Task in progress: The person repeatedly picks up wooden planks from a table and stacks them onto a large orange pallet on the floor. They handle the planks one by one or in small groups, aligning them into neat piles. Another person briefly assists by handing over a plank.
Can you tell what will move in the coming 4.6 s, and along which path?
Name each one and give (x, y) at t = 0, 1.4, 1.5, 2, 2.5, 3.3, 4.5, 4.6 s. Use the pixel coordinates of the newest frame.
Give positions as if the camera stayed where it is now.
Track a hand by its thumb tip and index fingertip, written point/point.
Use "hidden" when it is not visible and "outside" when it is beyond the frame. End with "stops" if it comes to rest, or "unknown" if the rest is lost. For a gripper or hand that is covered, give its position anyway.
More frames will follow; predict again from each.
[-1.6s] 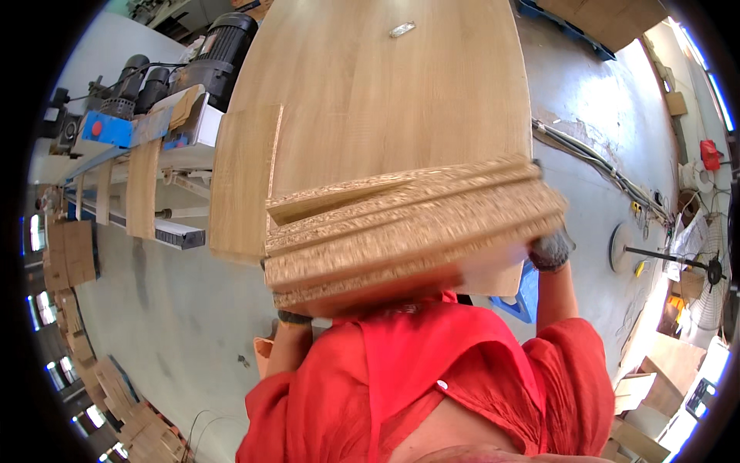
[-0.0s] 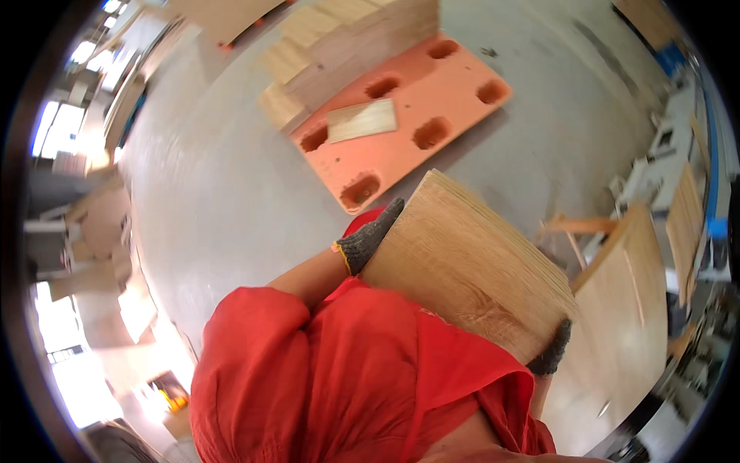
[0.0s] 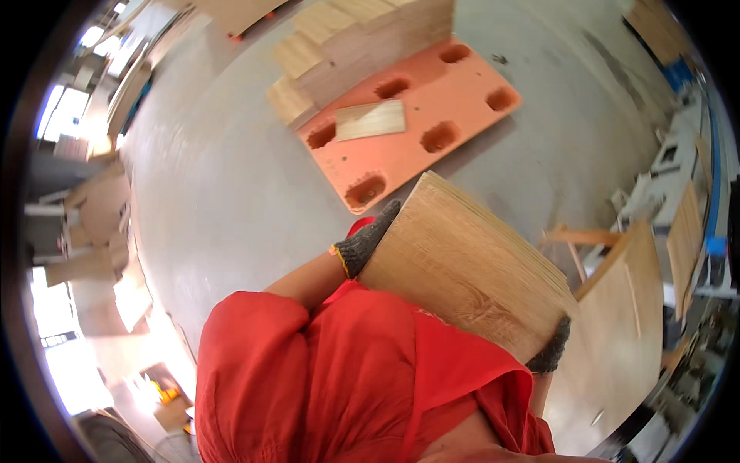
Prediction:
stack of wooden planks: (466, 266) (243, 96) (249, 95) (276, 94) (278, 91) (270, 84) (266, 80) (266, 80)
left hand: (400, 215)/(412, 205) (230, 101)/(239, 105) (241, 96)/(249, 101) (251, 86)/(258, 91) (270, 107)/(284, 105) (261, 88)/(262, 89) (260, 85)/(264, 84) (261, 94)/(263, 94)
right hand: (566, 317)/(555, 294) (293, 111)/(295, 116) (295, 113)/(297, 118) (312, 110)/(314, 118) (318, 117)/(312, 120) (309, 128)/(323, 137) (319, 114)/(320, 117) (292, 132)/(302, 128)

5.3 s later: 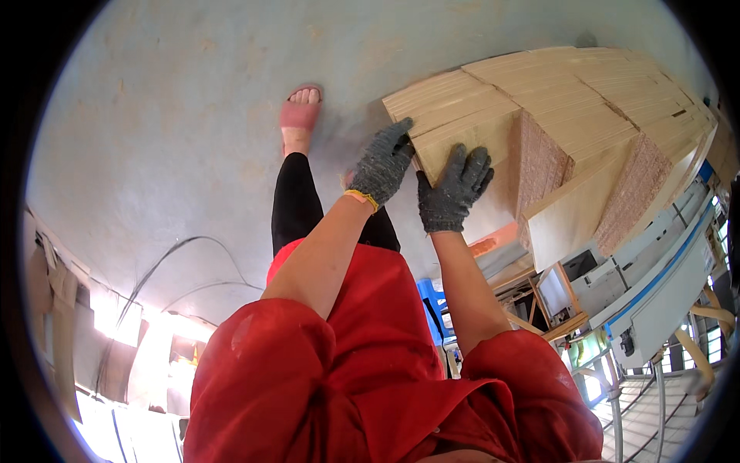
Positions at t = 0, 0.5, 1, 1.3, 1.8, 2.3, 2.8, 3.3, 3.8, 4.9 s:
wooden plank: hidden hidden (449, 119) (450, 123) (449, 133) (363, 207) (468, 272) (564, 216) (563, 233) (580, 220)
left hand: (409, 151)/(408, 127) (408, 145)/(408, 130) (401, 146)/(405, 131) (416, 155)/(413, 137) (429, 174)/(431, 167) (306, 240)/(300, 235) (347, 299)/(347, 264) (499, 225)/(499, 202) (566, 199)/(600, 179) (561, 216)/(584, 216)
right hand: (427, 173)/(460, 148) (423, 179)/(460, 148) (429, 176)/(466, 150) (442, 193)/(484, 172) (441, 193)/(481, 166) (420, 187)/(460, 150) (431, 342)/(491, 300) (510, 236)/(544, 214) (522, 244)/(506, 240) (548, 134)/(515, 105)

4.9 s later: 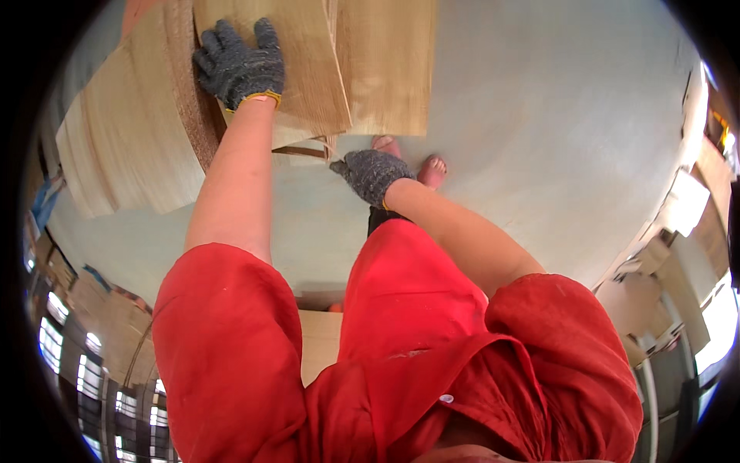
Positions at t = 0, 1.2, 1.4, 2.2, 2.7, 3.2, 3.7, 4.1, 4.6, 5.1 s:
strip of edge banding: (327, 148) (295, 171) (290, 175) (277, 151) (268, 134) (241, 197) (274, 261) (262, 209) (261, 268) (419, 251)
left hand: (266, 22)/(218, 21) (310, 57)/(263, 25) (299, 49)/(252, 15) (297, 40)/(251, 7) (295, 40)/(249, 7) (290, 36)/(240, 8) (291, 36)/(244, 6) (290, 35)/(242, 5) (293, 40)/(246, 8) (295, 39)/(248, 16)
right hand: (335, 165)/(353, 170) (319, 191)/(322, 184) (282, 213)/(287, 210) (243, 230)/(241, 214) (275, 173)/(298, 151) (256, 205)/(256, 201) (260, 251)/(271, 224) (259, 152)/(239, 157) (243, 250)/(238, 241) (462, 264)/(490, 257)

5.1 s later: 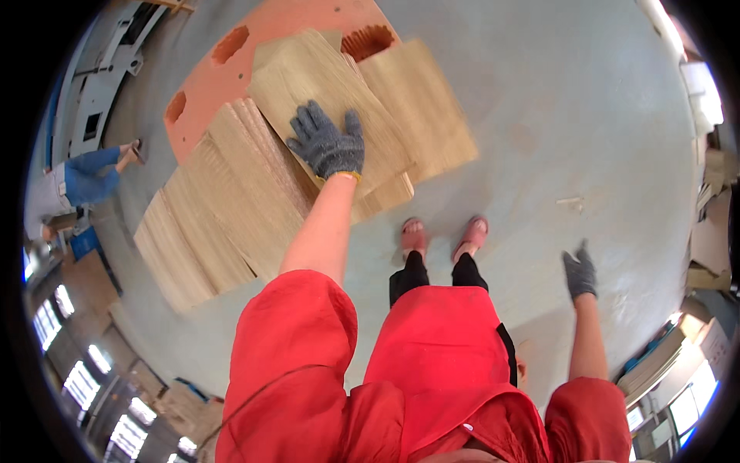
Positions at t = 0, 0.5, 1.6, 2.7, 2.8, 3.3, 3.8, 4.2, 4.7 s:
wooden plank: hidden (346, 117) outside hidden hidden hidden hidden (44, 164) (52, 180)
wooden plank: (330, 116) (336, 104) outside hidden hidden hidden hidden hidden (48, 184)
wooden plank: hidden (291, 33) (290, 56) hidden hidden hidden hidden (41, 175) (45, 192)
strip of edge banding: (513, 225) (603, 165) hidden hidden hidden hidden hidden hidden hidden
left hand: (349, 115)/(306, 107) (336, 143)/(324, 162) (331, 81)/(333, 75) unknown
right hand: (560, 257)/(581, 239) (403, 144)/(413, 144) outside unknown

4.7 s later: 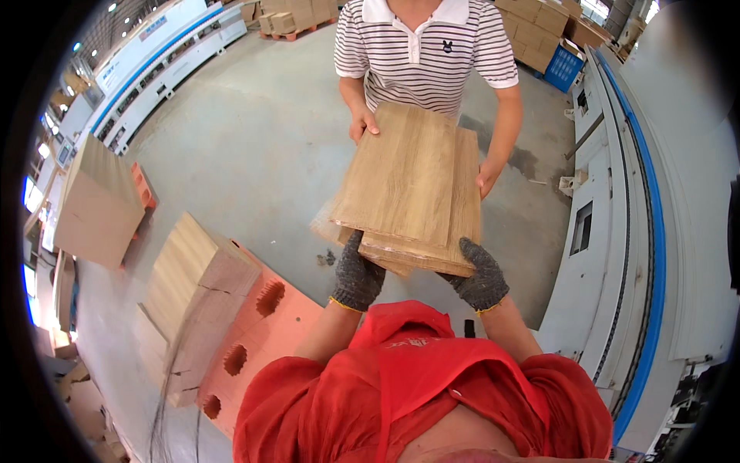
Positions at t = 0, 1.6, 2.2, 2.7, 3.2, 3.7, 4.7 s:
left hand: (357, 232)/(369, 223) (290, 310)/(286, 315) (224, 226)/(226, 239) (195, 250)/(197, 264) (198, 252)/(207, 264) (199, 224)/(208, 235) (217, 292)/(238, 295)
right hand: (469, 244)/(452, 237) (396, 239)/(403, 244) (344, 190)/(347, 186) (229, 142)/(233, 144) (200, 195)/(203, 194) (193, 182)/(195, 183) (190, 219)/(190, 227)

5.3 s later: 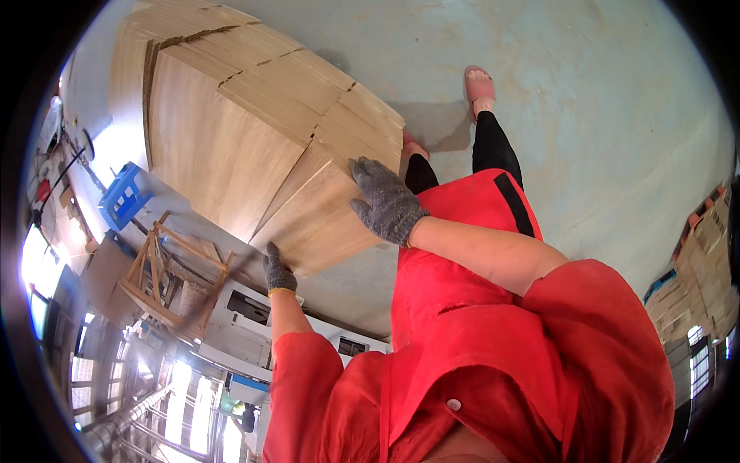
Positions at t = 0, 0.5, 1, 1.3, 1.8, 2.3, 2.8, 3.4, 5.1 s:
wooden plank: (321, 220) (370, 212) (370, 218) (332, 222) (325, 202) (322, 211) stops
wooden plank: (295, 183) (343, 164) (341, 164) (419, 165) (588, 121) (577, 108) (595, 101) outside hidden
left hand: (271, 244)/(274, 244) (296, 247)/(298, 242) (298, 258)/(308, 250) (269, 270)/(282, 259) (268, 243)/(272, 243) (306, 207)/(265, 221) (329, 175)/(280, 187) (348, 172)/(298, 189) outside
right hand: (359, 199)/(360, 162) (417, 157)/(408, 150) (401, 179)/(394, 166) (464, 183)/(459, 161) (645, 168)/(647, 153) (602, 136)/(609, 135) (609, 130)/(616, 130) outside unknown

